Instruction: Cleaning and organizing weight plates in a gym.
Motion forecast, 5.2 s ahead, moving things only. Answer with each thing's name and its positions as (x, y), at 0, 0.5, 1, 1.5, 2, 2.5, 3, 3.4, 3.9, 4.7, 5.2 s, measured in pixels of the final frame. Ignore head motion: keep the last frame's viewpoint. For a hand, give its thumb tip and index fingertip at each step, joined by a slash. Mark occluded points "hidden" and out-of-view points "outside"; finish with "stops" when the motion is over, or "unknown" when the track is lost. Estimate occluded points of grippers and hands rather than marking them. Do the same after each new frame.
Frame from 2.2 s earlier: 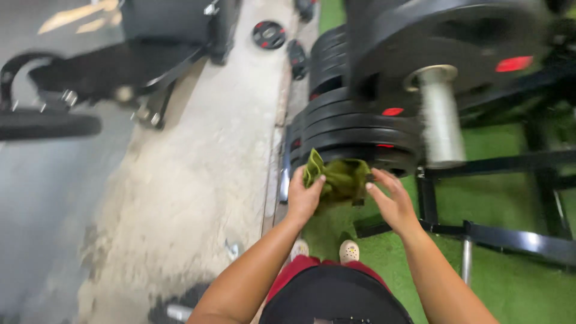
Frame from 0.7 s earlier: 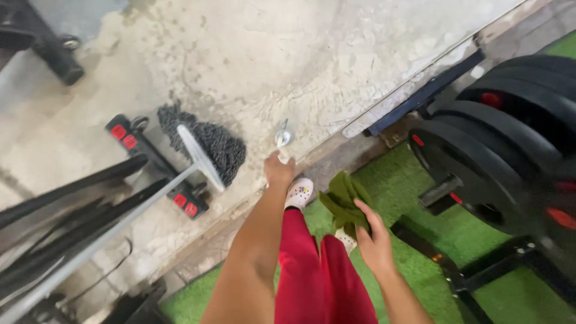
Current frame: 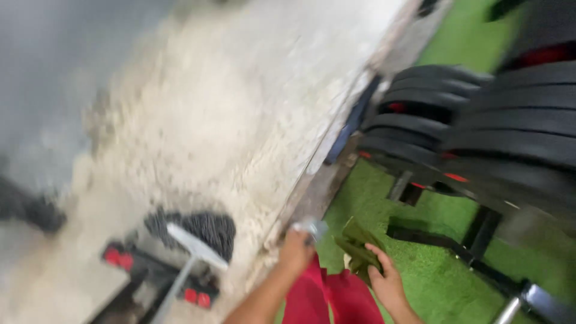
green cleaning cloth: (360, 248) (546, 322) outside outside outside outside outside outside outside outside outside
silver spray bottle: (309, 230) outside outside outside outside outside outside outside outside outside outside
left hand: (312, 245)/(310, 234) outside/(494, 310) outside outside outside outside outside outside outside outside outside
right hand: (372, 268)/(369, 246) outside/(548, 321) outside outside outside outside outside outside outside outside outside

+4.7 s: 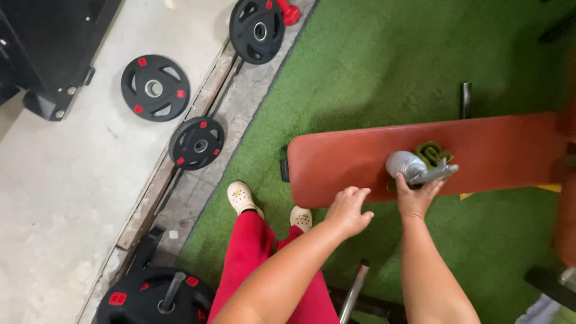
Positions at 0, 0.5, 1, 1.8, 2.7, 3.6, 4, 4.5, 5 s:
green cleaning cloth: (428, 158) (411, 182) (411, 182) (411, 182) (411, 182) (411, 182) (393, 174) (381, 154) (383, 157)
silver spray bottle: (412, 168) (406, 176) (406, 176) (406, 176) (406, 176) (413, 170) (362, 220) (355, 218) (358, 210)
small black weight plate with red labels: (197, 143) (197, 143) (197, 143) (209, 171) (321, 171) (320, 161) stops
left hand: (371, 215)/(367, 189) (246, 201)/(234, 189) (187, 156)/(166, 143) (210, 181)/(204, 178) (300, 195)/(300, 189) (411, 179)/(425, 146) (370, 209)/(356, 178) (363, 190)/(344, 183) (366, 183)/(348, 182)
right hand: (397, 175)/(448, 170) (341, 219)/(353, 205) (223, 148)/(223, 134) (243, 197)/(243, 208) (346, 192)/(349, 187) (404, 198)/(405, 173) (399, 185)/(396, 170) (383, 155)/(385, 148) (383, 165)/(388, 152)

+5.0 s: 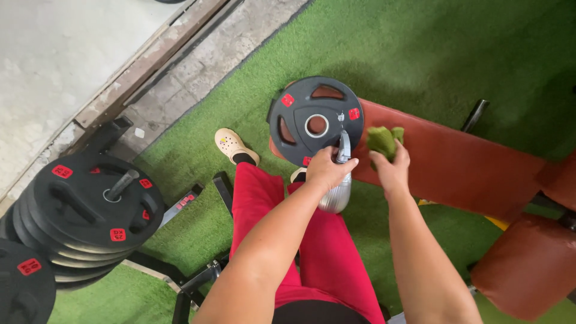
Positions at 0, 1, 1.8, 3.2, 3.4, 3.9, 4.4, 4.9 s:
green cleaning cloth: (383, 142) (383, 140) (383, 140) (383, 140) (383, 140) (383, 140) (370, 143) (309, 70)
silver spray bottle: (336, 184) (312, 170) (341, 154) (330, 191) (350, 174) (436, 165) (427, 161) (427, 161)
left hand: (356, 162)/(338, 154) (320, 187)/(304, 158) (347, 178)/(330, 138) (343, 209)/(319, 178) (356, 196)/(350, 165) (372, 172)/(381, 157) (367, 189)/(374, 167) (272, 136)/(267, 130)
right hand: (379, 151)/(390, 139) (295, 144)/(300, 132) (336, 129)/(343, 119) (310, 173)/(315, 165) (338, 176)/(349, 149) (427, 164)/(451, 159) (388, 183)/(391, 166) (299, 103)/(299, 76)

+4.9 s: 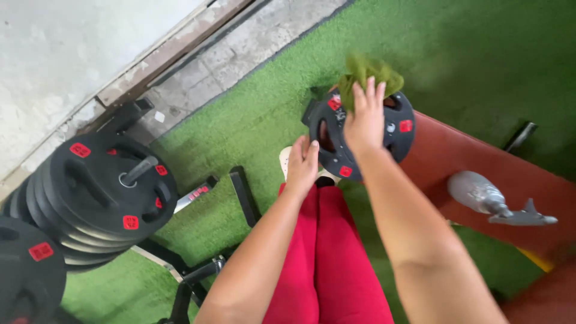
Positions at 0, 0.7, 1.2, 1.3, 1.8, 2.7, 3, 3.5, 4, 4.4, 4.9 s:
green cleaning cloth: (369, 79) (381, 90) (365, 148) (387, 137) (399, 102) (373, 156) (354, 125) (336, 135) (390, 147) (363, 178) (374, 208)
small black weight plate with red labels: (362, 131) (362, 131) (362, 131) (362, 131) (362, 131) (362, 131) (362, 131) (362, 131) (362, 131) (360, 130) (401, 134)
left hand: (316, 144)/(309, 136) (321, 132)/(317, 128) (342, 146)/(340, 122) (337, 153)/(339, 124) (329, 147)/(335, 126) (326, 146)/(332, 124) (308, 133)/(306, 104) (304, 151)/(302, 121) (325, 159)/(328, 146) (328, 152)/(329, 147) (394, 183)/(388, 164)
right hand: (352, 113)/(358, 84) (383, 134)/(385, 106) (369, 184)/(360, 164) (386, 167)/(382, 148) (397, 136)/(398, 112) (350, 180)/(354, 158) (364, 145)/(367, 121) (314, 159)/(308, 137) (382, 165)/(384, 147) (362, 194)/(361, 185) (380, 207)/(379, 196)

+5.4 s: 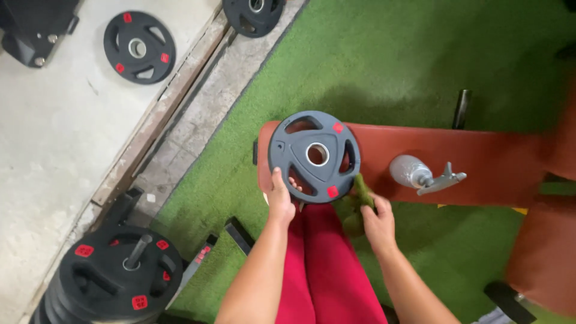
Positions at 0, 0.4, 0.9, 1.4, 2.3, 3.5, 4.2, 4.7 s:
green cleaning cloth: (359, 202) (338, 115) (306, 174) (326, 108) (311, 156) (354, 140) (283, 110) (363, 135)
small black weight plate with red labels: (315, 156) (309, 153) (305, 151) stops
left hand: (278, 167)/(288, 170) (273, 178)/(275, 179) (288, 170)/(268, 155) (288, 194)/(279, 162) (288, 198)/(276, 161) (289, 201)/(276, 164) (288, 202)/(274, 165) (281, 178)/(268, 170)
right hand: (366, 206)/(368, 193) (341, 124)/(344, 112) (311, 209)/(299, 202) (314, 133)/(316, 110) (318, 191)/(308, 175) (347, 181)/(344, 153) (283, 147)/(272, 130) (357, 176)/(352, 153)

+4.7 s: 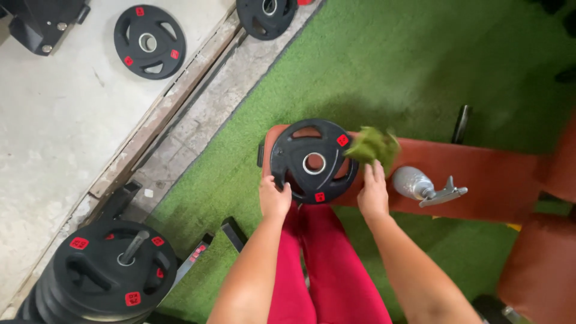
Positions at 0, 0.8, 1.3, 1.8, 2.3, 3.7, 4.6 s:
green cleaning cloth: (373, 148) (393, 162) (393, 162) hidden hidden hidden hidden
small black weight plate with red labels: (314, 162) (317, 165) (285, 192) (221, 82) hidden hidden hidden
left hand: (288, 184)/(275, 176) (288, 182)/(269, 173) (255, 186)/(244, 170) (145, 103)/(111, 68) unknown
right hand: (364, 188)/(361, 165) (346, 179)/(358, 176) unknown

